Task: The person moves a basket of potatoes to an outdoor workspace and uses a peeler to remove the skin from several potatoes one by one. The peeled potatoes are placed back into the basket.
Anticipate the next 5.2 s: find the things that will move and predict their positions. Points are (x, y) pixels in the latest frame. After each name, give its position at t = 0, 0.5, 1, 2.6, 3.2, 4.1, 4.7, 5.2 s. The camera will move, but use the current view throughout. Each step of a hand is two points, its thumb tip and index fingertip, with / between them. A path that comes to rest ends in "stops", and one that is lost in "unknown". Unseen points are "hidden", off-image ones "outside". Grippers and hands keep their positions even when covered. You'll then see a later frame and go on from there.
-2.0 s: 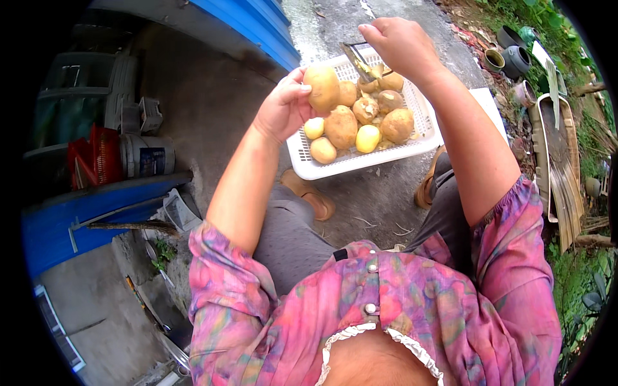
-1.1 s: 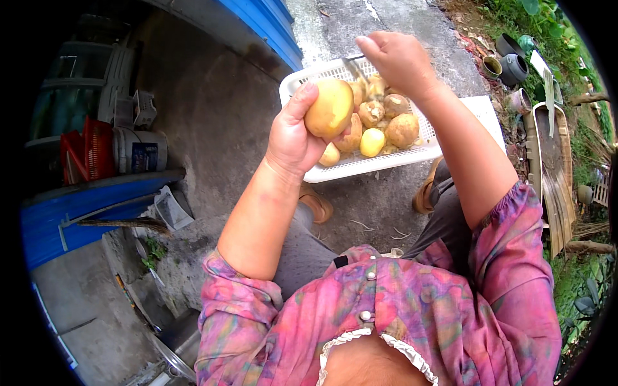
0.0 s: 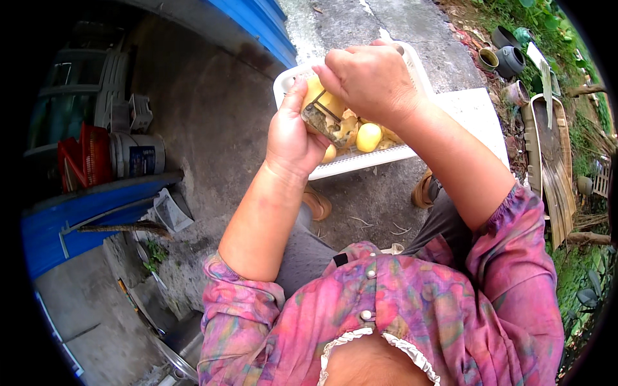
large potato: (323, 102) (316, 111) (319, 104) (315, 114) (335, 126) (328, 122) (313, 112) (320, 116)
metal vegetable peeler: (328, 117) (340, 84) (327, 116) (352, 70) (357, 81) (363, 78) (355, 81) (364, 66)
left hand: (293, 78)/(329, 76) (291, 83)/(326, 82) (296, 83)/(325, 78) (296, 91)/(320, 82) (346, 132)/(338, 89) (306, 93)/(326, 91) (280, 79)/(317, 83) (298, 86)/(331, 91)
right hand: (321, 67)/(342, 72) (335, 43)/(350, 53) (324, 62)/(344, 67) (339, 37)/(350, 48) (356, 51)/(368, 56) (353, 40)/(369, 49) (343, 41)/(357, 50) (356, 30)/(370, 40)

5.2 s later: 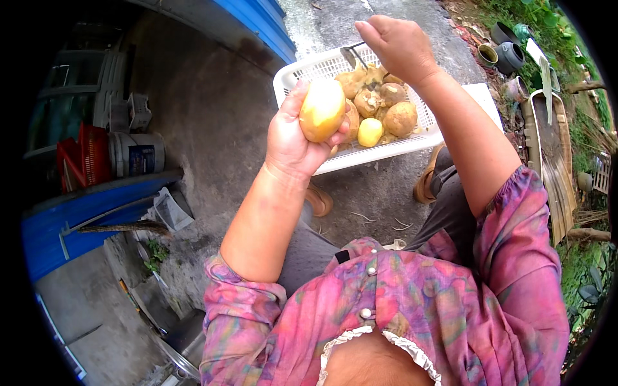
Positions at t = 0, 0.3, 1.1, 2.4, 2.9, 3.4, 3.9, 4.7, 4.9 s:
metal vegetable peeler: (365, 60) (359, 76) (342, 88) (357, 66) (356, 66) (356, 67) (343, 83) (360, 73) (339, 86)
left hand: (300, 80)/(332, 85) (297, 83)/(341, 92) (298, 79)/(334, 80) (295, 78)/(326, 74) (289, 80)/(324, 80) (298, 81)/(324, 80) (291, 79)/(319, 77) (301, 84)/(332, 85) (292, 80)/(322, 77)
right hand: (357, 24)/(371, 34) (351, 40)/(365, 48) (331, 42)/(345, 52) (355, 32)/(367, 42) (355, 27)/(373, 39) (352, 29)/(371, 40) (338, 45)/(350, 55) (355, 35)/(369, 45) (334, 40)/(348, 50)

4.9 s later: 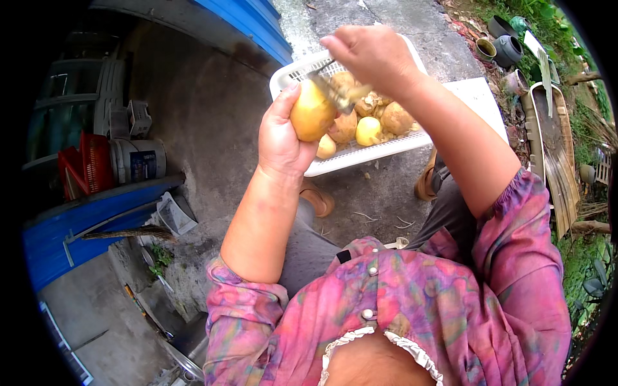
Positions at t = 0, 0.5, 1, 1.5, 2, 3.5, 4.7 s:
large potato: (313, 111) (313, 114) (310, 115) (318, 114) (312, 113) (310, 112) (318, 96)
metal vegetable peeler: (334, 86) (331, 96) (340, 85) (342, 79) (352, 71) (326, 101) (340, 79)
left hand: (286, 82)/(316, 78) (287, 84)/(314, 80) (282, 91)/(307, 82) (296, 85)/(323, 84) (288, 85)/(314, 79) (279, 81)/(317, 76) (279, 81)/(305, 67)
right hand: (326, 40)/(341, 49) (320, 47)/(335, 53) (325, 40)/(343, 46) (333, 45)/(353, 50) (343, 35)/(356, 45) (316, 52)/(336, 58) (317, 59)/(318, 84)

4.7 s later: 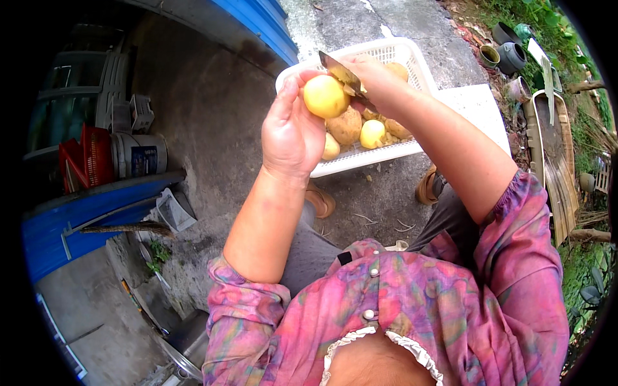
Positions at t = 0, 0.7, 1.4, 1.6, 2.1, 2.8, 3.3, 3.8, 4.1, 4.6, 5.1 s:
large potato: (325, 96) (327, 113) (320, 114) (323, 110) (325, 112) (320, 111) (320, 108) (321, 108) (326, 110) (326, 112) (323, 107)
metal vegetable peeler: (348, 80) (335, 118) (334, 97) (372, 68) (372, 61) (360, 70) (342, 91) (339, 100) (361, 75) (363, 70) (365, 68)
left hand: (288, 80)/(315, 67) (306, 83)/(337, 77) (294, 80)/(326, 74) (302, 82)/(334, 80) (303, 84)/(330, 82) (296, 85)/(327, 85) (295, 82)/(324, 80) (297, 83)/(322, 78) (302, 87)/(325, 81) (303, 86)/(329, 83) (291, 75)/(332, 75)
right hand: (326, 60)/(325, 84) (322, 70)/(344, 75) (325, 59)/(342, 63) (364, 31)/(379, 42) (365, 33)/(375, 40) (353, 35)/(369, 44) (334, 51)/(350, 58) (330, 55)/(350, 59) (355, 38)/(374, 46) stops

